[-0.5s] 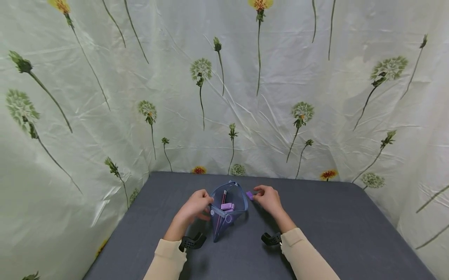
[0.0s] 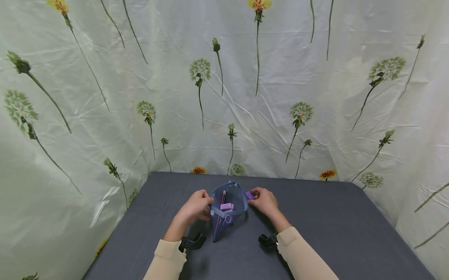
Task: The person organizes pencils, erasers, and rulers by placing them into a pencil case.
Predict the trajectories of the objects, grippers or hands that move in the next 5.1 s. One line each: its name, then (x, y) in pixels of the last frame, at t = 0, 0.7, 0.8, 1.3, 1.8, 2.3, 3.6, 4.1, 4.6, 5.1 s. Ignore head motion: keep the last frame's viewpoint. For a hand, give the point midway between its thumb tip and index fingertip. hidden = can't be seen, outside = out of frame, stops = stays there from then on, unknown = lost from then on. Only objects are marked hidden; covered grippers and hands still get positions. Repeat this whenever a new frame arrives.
purple eraser: (250, 195) (250, 196) (250, 196) (250, 197) (251, 198) (256, 191) (241, 199) (235, 202) (229, 206) hidden
right hand: (248, 198) (248, 199) (248, 199) (250, 200) (251, 201) (256, 194) (241, 201) (236, 204) (231, 208) (234, 205)

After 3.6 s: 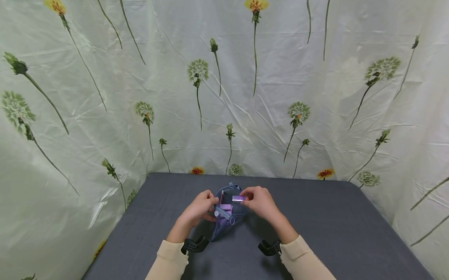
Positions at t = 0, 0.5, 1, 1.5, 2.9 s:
blue mesh pencil case: (227, 212) (226, 212) (225, 212) (225, 212) (236, 217)
purple eraser: (239, 199) (233, 202) (228, 206) hidden hidden
left hand: (213, 201) (213, 202) (214, 202) (215, 202) (233, 214)
right hand: (239, 201) (234, 204) (230, 207) (232, 205) (252, 202)

